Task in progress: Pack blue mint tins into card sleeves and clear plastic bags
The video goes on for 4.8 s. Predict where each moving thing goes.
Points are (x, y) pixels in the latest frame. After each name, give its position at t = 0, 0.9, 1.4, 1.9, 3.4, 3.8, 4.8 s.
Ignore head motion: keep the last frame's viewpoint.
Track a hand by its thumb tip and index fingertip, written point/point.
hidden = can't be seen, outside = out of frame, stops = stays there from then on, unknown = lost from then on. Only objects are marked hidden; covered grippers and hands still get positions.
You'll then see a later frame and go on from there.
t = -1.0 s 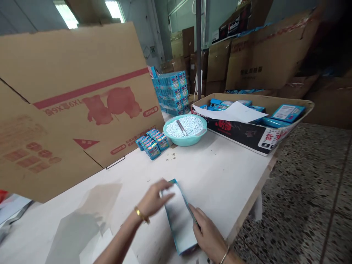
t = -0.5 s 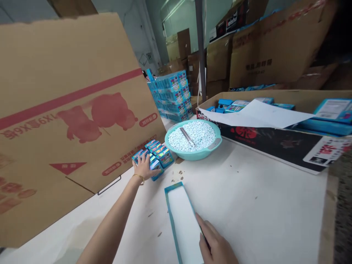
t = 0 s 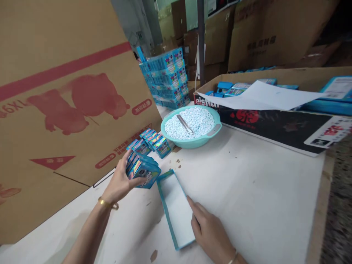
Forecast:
blue card sleeve tray: (177, 209) (177, 212) (177, 214) (188, 233) outside (204, 257) (205, 251)
three blue mint tins: (143, 169) (167, 193) (167, 193) (167, 193) (161, 189) stops
three blue mint tins: (159, 144) (161, 145) (158, 149) outside outside outside (195, 260)
left hand: (147, 175)/(132, 149) (168, 146)/(155, 133) (162, 151)/(152, 133) outside outside outside/(199, 251) outside/(200, 255)
right hand: (196, 218)/(184, 197) (195, 219)/(184, 198) (195, 217)/(182, 198) outside/(193, 234) (179, 234)/(170, 177) (182, 210)/(169, 178) (177, 189)/(172, 180)

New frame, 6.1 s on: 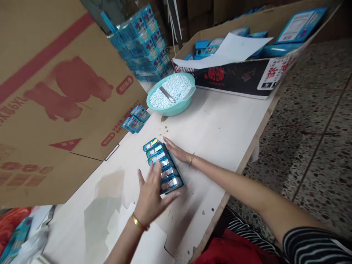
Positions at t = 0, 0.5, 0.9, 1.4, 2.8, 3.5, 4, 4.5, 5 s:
blue card sleeve tray: (173, 166) (173, 172) (172, 177) (168, 207) stops
three blue mint tins: (156, 152) (159, 153) (155, 156) (157, 161) stops
three blue mint tins: (168, 175) (166, 177) (167, 180) (165, 190) stops
clear plastic bag: hidden hidden hidden hidden outside outside outside outside (205, 173)
white and blue card sleeve blank: (137, 238) (137, 238) (137, 238) (152, 258) outside outside outside stops
left hand: (174, 187)/(161, 159) (172, 162)/(157, 141) (176, 170)/(163, 149) (150, 255)/(144, 254) (105, 251)/(106, 262) (137, 232)/(133, 222) outside outside/(180, 258) (215, 220)/(222, 208)
right hand: (166, 143)/(161, 137) (175, 159)/(169, 148) (183, 174)/(180, 156) (201, 260)/(200, 252) outside (155, 258)/(167, 255) outside unknown

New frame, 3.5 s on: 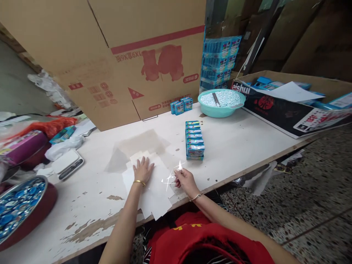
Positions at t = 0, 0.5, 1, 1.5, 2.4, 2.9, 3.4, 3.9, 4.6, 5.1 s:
blue card sleeve tray: (195, 152) (195, 152) (195, 152) (195, 152) (195, 144) (197, 148) (194, 189) (207, 187) (206, 178) (204, 177)
three blue mint tins: (193, 129) (193, 129) (193, 129) (193, 129) (194, 123) (194, 128) (192, 161) (209, 161) (208, 156) (206, 155)
three blue mint tins: (195, 144) (195, 144) (195, 144) (195, 144) (193, 140) (187, 150) (175, 194) (191, 191) (189, 177) (189, 177)
clear plastic bag: (169, 178) (192, 186) (248, 136) (226, 148) (223, 144) (222, 147) (224, 149) (226, 145) (226, 142) (226, 139)
white and blue card sleeve blank: (151, 188) (139, 174) stops
left hand: (152, 164)/(150, 160) (195, 168)/(193, 175) (217, 126)/(226, 134) (219, 175)/(228, 171) (188, 121)/(196, 127) (188, 136)/(189, 139) (187, 167)/(186, 167) (203, 166)/(202, 160) (197, 150)/(198, 145) (201, 143)/(198, 145)
right hand: (173, 169)/(177, 176) (196, 167)/(201, 177) (284, 127)/(279, 131) (217, 161)/(215, 165) (208, 149)/(204, 151) (209, 159)/(205, 161) (213, 164)/(208, 165) (218, 153)/(213, 153) (223, 157)/(217, 150) (228, 149)/(226, 153)

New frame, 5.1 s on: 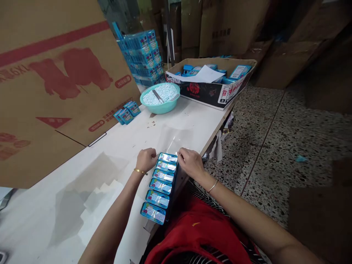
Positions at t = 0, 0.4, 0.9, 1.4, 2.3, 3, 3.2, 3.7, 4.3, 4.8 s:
blue card sleeve tray: (172, 191) (172, 191) (172, 191) (172, 191) (166, 214) (163, 220) (163, 220) (160, 208) (160, 209) (159, 206)
three blue mint tins: (166, 167) (166, 167) (166, 167) (166, 167) (153, 188) (144, 194) (145, 194) (142, 186) stops
three blue mint tins: (158, 199) (158, 199) (158, 199) (158, 199) (151, 227) (151, 229) (151, 229) (151, 218) (153, 223) (154, 222)
clear plastic bag: (175, 142) (173, 141) (168, 144) (164, 145) (154, 175) (146, 182) (146, 178) (141, 175) (144, 174) (145, 176)
left hand: (157, 155)/(154, 159) (156, 154)/(152, 162) (151, 165)/(152, 171) (150, 168)/(151, 173) (142, 206)/(145, 208) (133, 213)/(134, 222) (133, 209)/(132, 218) (132, 202)/(130, 215) (135, 203)/(134, 207) (137, 208)/(136, 211)
right hand: (179, 153)/(179, 157) (174, 159)/(174, 162) (175, 167)/(180, 163) (178, 168)/(178, 170) (171, 201)/(174, 202) (162, 198)/(163, 194) (160, 196)/(163, 196) (156, 188)/(160, 189) (159, 189)/(165, 193) (163, 197)/(170, 201)

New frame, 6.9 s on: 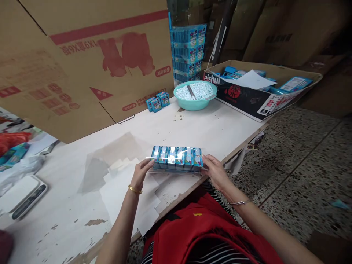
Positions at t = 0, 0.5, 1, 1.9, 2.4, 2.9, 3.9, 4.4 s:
blue card sleeve tray: (176, 167) (178, 167) outside hidden outside outside hidden hidden
three blue mint tins: (189, 158) (191, 158) (144, 261) outside outside outside hidden hidden
three blue mint tins: (163, 156) (165, 157) outside hidden outside outside hidden hidden
clear plastic bag: (176, 159) (178, 159) outside hidden outside outside hidden hidden
white and blue card sleeve blank: (127, 199) (127, 199) (127, 199) hidden hidden hidden (133, 211) (131, 201)
left hand: (154, 161)/(157, 160) (154, 150)/(151, 156) outside unknown
right hand: (202, 156)/(205, 163) (205, 154)/(208, 162) (150, 242)/(158, 237) outside outside outside (176, 245)/(181, 241) (149, 212)/(147, 202)

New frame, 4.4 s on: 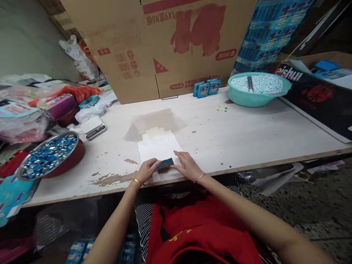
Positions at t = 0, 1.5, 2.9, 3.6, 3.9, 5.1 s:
white and blue card sleeve blank: (160, 152) (165, 160) hidden hidden (171, 147) (173, 150)
left hand: (161, 161)/(158, 168) (152, 187)/(157, 181) unknown
right hand: (173, 165)/(172, 158) (184, 177)/(179, 178) unknown

